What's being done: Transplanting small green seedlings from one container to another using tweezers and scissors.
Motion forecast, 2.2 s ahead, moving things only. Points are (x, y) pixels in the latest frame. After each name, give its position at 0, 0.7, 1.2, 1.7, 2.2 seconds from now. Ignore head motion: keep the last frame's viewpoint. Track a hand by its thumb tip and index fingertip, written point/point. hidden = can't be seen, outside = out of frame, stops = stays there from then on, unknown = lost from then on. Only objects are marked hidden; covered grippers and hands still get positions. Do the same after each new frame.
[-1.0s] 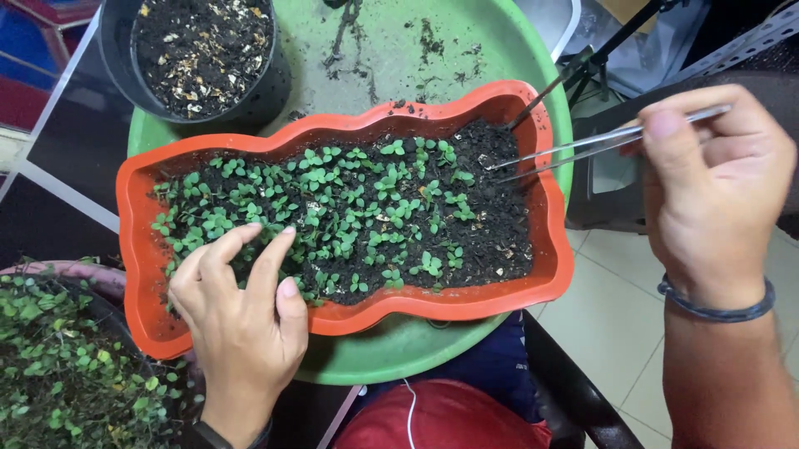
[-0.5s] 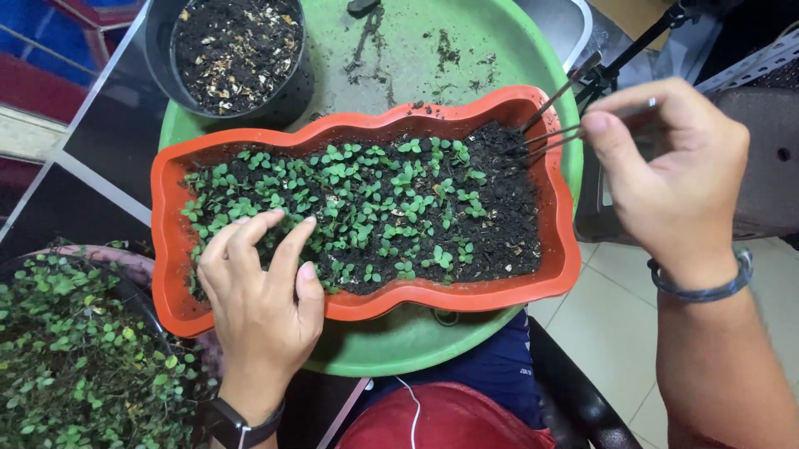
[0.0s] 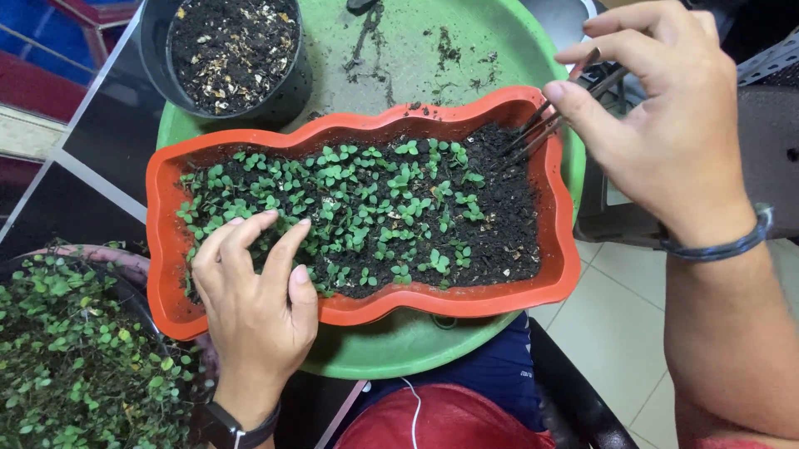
thin metal spatula tool: (557, 94) (616, 227) (575, 226) (620, 225) (596, 208)
right hand: (548, 86)/(564, 61) (723, 246)/(685, 231) (575, 231)/(583, 232) (664, 224)/(664, 220) (606, 205)/(611, 208)

